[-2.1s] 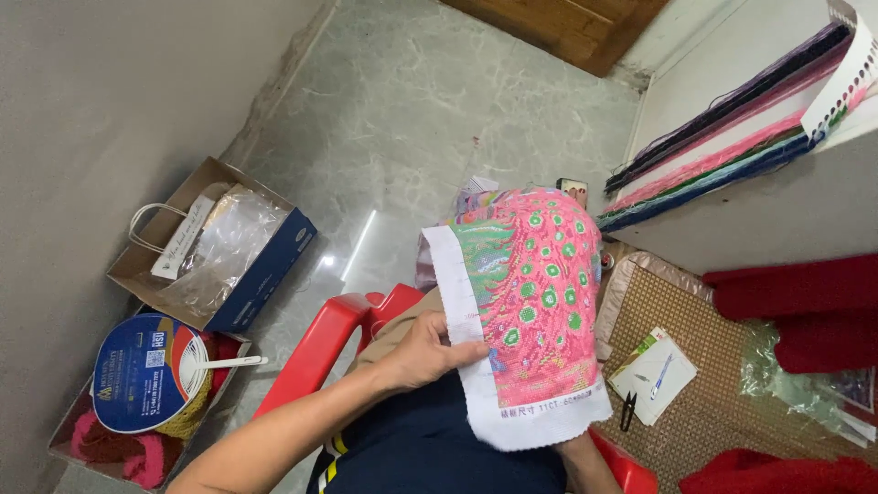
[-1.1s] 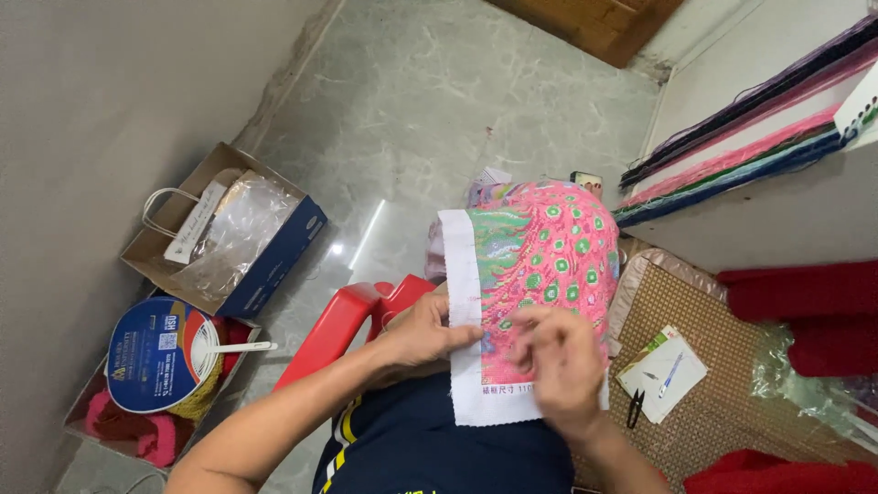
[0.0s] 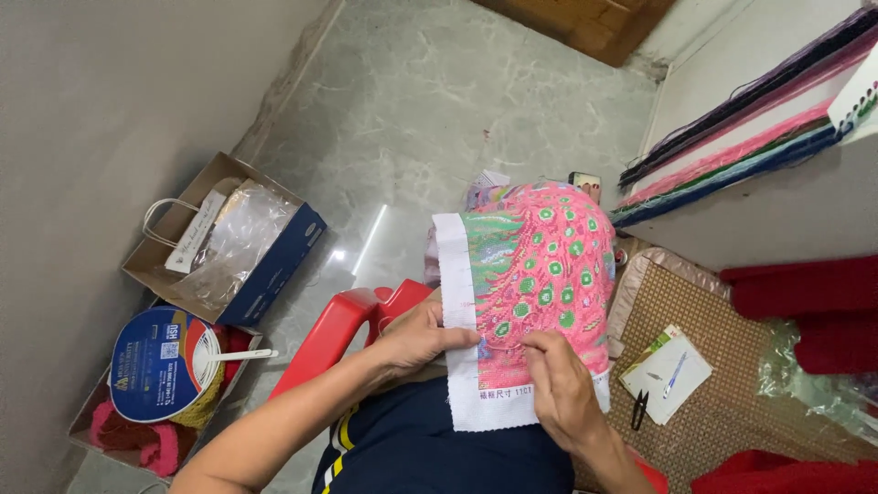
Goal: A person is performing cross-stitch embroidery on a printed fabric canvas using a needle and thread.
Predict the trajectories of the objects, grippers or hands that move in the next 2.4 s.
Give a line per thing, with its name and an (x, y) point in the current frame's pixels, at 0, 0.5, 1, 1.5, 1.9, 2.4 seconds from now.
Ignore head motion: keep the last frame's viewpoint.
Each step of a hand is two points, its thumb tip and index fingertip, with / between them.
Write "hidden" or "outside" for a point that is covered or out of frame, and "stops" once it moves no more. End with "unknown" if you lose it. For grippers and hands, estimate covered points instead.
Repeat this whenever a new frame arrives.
needle with pink thread: (516, 343) (496, 337) (495, 337) (496, 337) (507, 340) hidden
left hand: (482, 340)/(494, 312) (485, 338)/(497, 325) (490, 338)/(488, 339) (494, 343)/(496, 338) (494, 342)/(496, 323) (492, 334)/(497, 303)
right hand: (527, 357)/(518, 344) (509, 346)/(500, 331) (516, 343)/(500, 334) (510, 343)/(502, 351) (515, 341)/(513, 333) (495, 475)/(477, 461)

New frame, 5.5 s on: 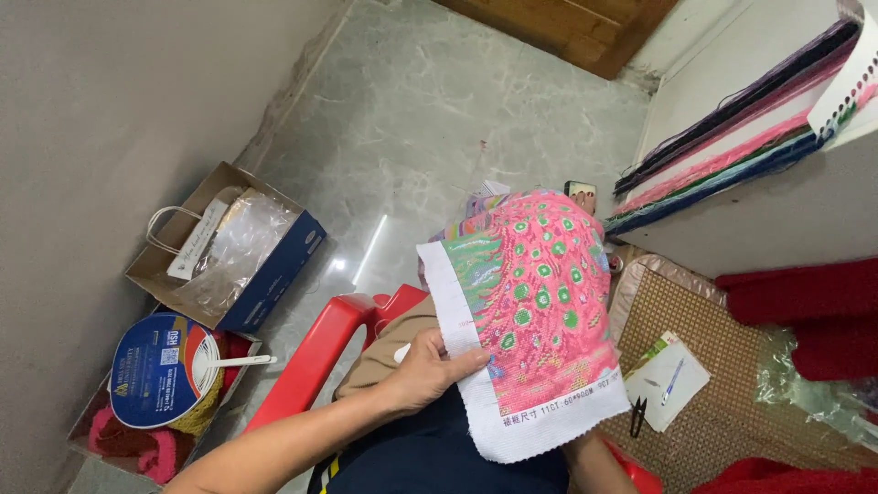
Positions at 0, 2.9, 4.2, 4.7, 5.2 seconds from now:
needle with pink thread: hidden hidden (493, 373) (533, 373) (605, 326)
left hand: (486, 359)/(495, 346) (488, 364)/(495, 354) (492, 374)/(493, 369) (486, 373)/(493, 362) (485, 368)/(490, 358)

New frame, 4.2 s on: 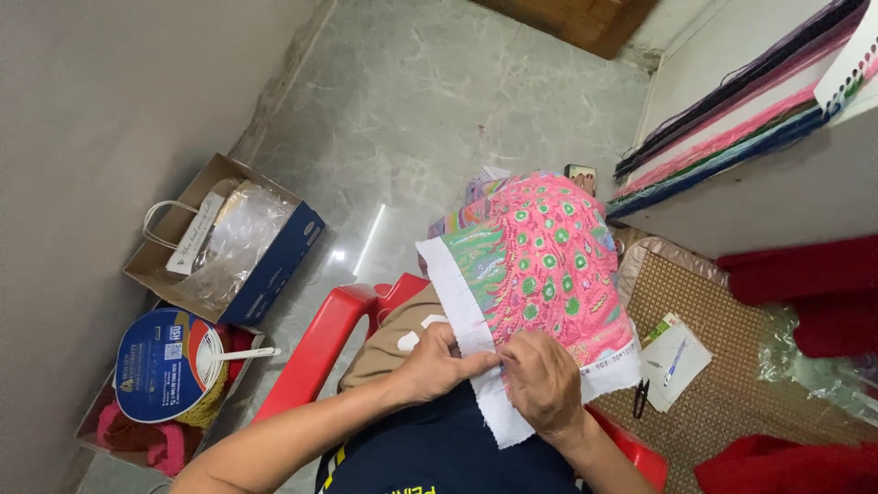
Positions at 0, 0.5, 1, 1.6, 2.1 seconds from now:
needle with pink thread: (499, 357) (540, 355) (612, 307) (501, 349) (502, 348)
right hand: (507, 354)/(507, 347) (578, 323)/(576, 320) (667, 320)/(678, 311) (514, 349)/(508, 347) (517, 351)/(507, 343)

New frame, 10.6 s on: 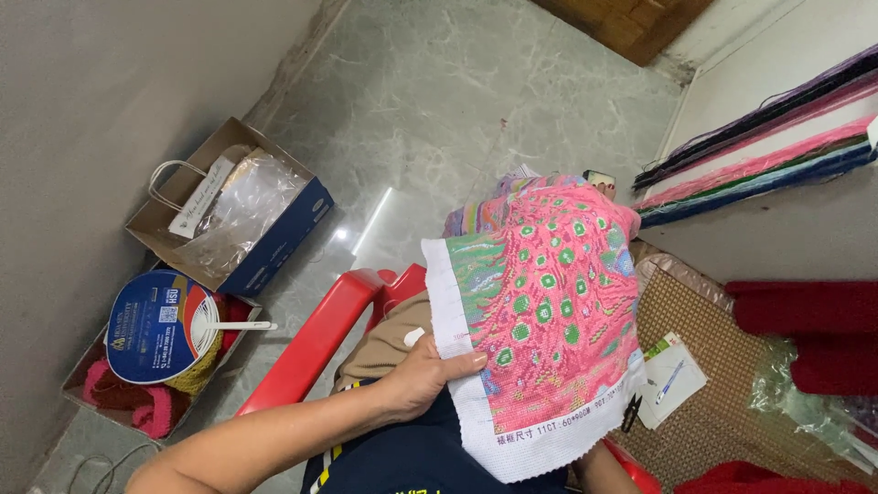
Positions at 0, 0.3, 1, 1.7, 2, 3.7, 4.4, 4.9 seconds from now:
pink printed cross-stitch canvas: (539, 318) (540, 318) (534, 317) (521, 304) (540, 313) (541, 325) (538, 319) (529, 322)
needle with pink thread: hidden hidden hidden hidden hidden hidden (493, 392) (622, 353)
left hand: (484, 362)/(493, 334) (485, 362)/(491, 343) (487, 358)/(491, 336) (459, 332)/(462, 313) (448, 345)/(463, 319) (484, 408)/(495, 374) (479, 402)/(481, 377) (467, 398)/(476, 372)

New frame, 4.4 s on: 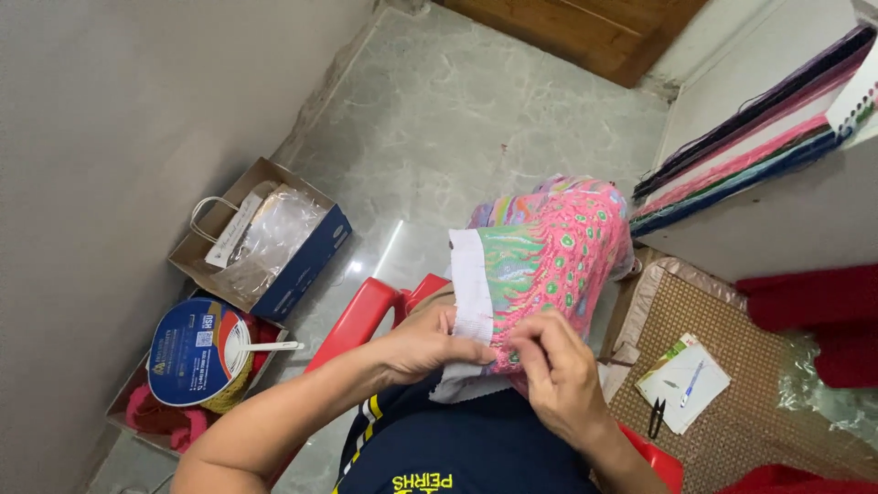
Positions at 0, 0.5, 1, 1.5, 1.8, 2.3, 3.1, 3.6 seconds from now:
needle with pink thread: (508, 346) (613, 297) (607, 300) (510, 339) (503, 339) (504, 342) (504, 340) (506, 336)
left hand: (496, 360)/(497, 340) (486, 360)/(492, 340) (488, 355)/(498, 333) (496, 346)/(503, 331) (493, 344)/(508, 320) (495, 345)/(510, 321) (501, 343)/(501, 337) (499, 337)/(501, 331)
right hand: (520, 337)/(517, 337) (694, 279)/(681, 277) (670, 316)/(673, 296) (532, 346)/(518, 337) (528, 350)/(513, 336) (528, 350)/(513, 336) (519, 350)/(511, 335) (520, 343)/(512, 333)

